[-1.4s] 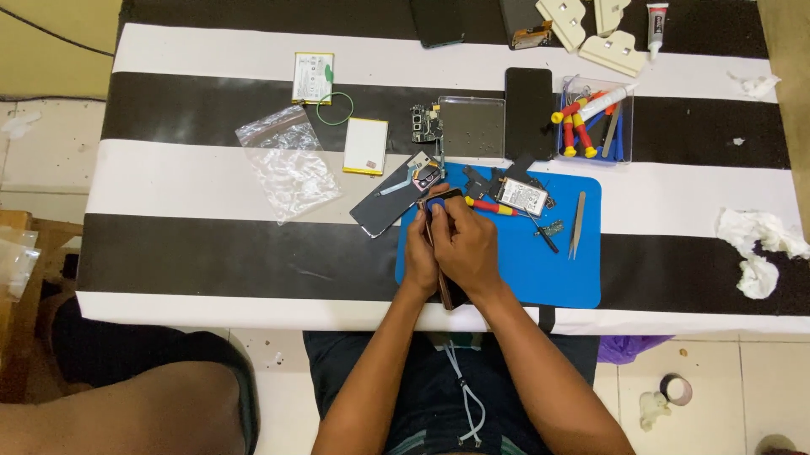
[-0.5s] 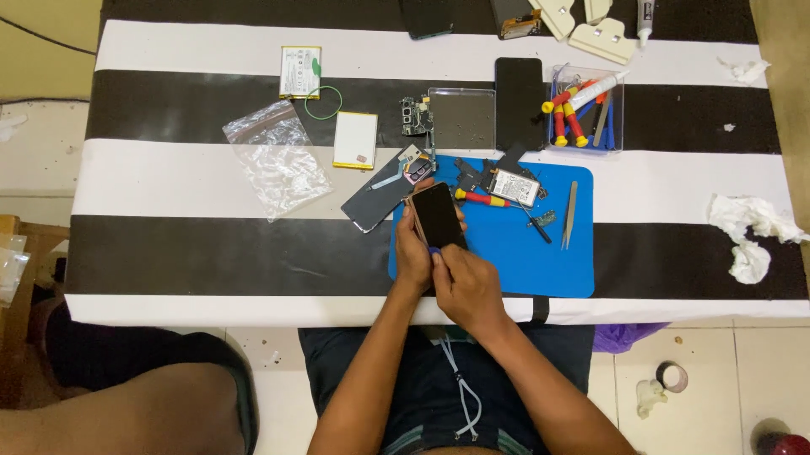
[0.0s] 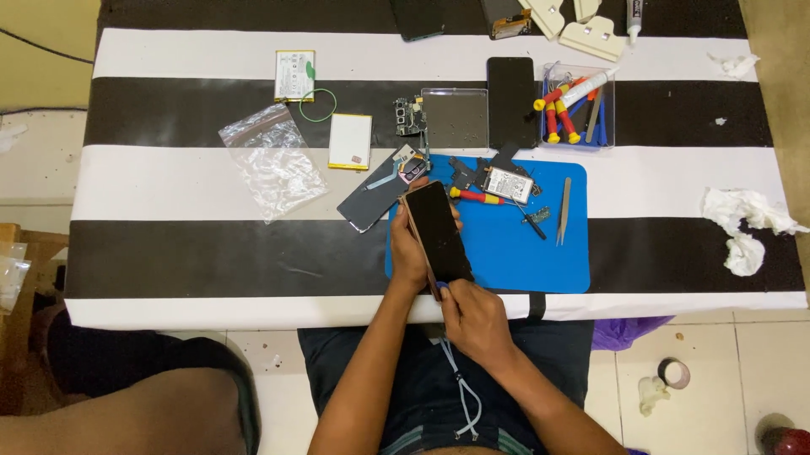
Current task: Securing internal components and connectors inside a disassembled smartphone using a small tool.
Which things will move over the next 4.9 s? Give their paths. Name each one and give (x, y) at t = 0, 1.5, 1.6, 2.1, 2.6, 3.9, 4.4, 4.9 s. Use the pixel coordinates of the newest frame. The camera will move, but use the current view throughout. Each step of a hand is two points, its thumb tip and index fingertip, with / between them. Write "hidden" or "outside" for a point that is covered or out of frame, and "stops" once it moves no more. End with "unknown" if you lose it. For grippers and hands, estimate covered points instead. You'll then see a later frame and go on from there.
smartphone with black screen and bronze frame: (439, 236) (462, 215) (463, 213) (452, 218) (460, 211) (459, 206) stops
blue plastic opening pick: (442, 286) (471, 220) (466, 192) (448, 159) (445, 188) (454, 246) (439, 180) hidden
left hand: (401, 205)/(428, 179) (435, 166)/(469, 149) (439, 167)/(466, 148) (438, 158)/(445, 150) (435, 167)/(463, 144) (428, 171)/(460, 149) stops
right hand: (444, 288)/(450, 311) (470, 222)/(478, 241) (464, 192)/(471, 208) (446, 159)/(446, 168) (446, 190)/(449, 203) (456, 247)/(456, 265) (438, 181)/(446, 196) (437, 204)/(447, 217)

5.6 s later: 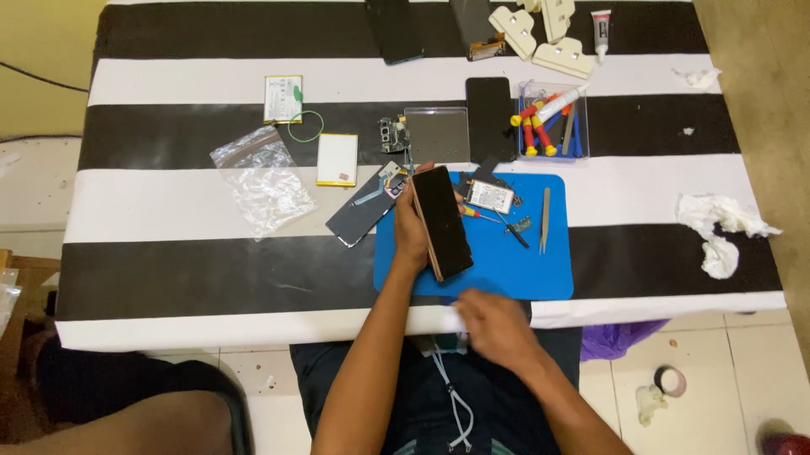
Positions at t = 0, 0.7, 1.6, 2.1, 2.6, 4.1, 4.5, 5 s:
metal tweezers: (544, 220) (544, 220) (547, 228) (534, 233) (515, 235) (492, 232) stops
right hand: (460, 302)/(467, 316) (506, 256)/(514, 263) (553, 237)/(554, 234) (516, 245)/(518, 206) (508, 232)/(505, 233) (485, 225)/(479, 232) stops

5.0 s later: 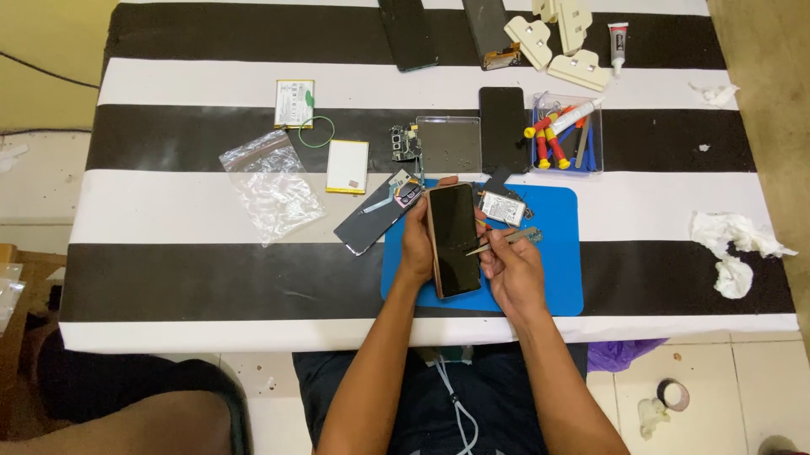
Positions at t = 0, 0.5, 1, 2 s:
metal tweezers: (502, 241) (503, 234) (509, 225) (505, 216)
right hand: (495, 232)/(490, 241) (497, 223)/(490, 230) (500, 213)/(495, 219) (496, 205)/(493, 210)

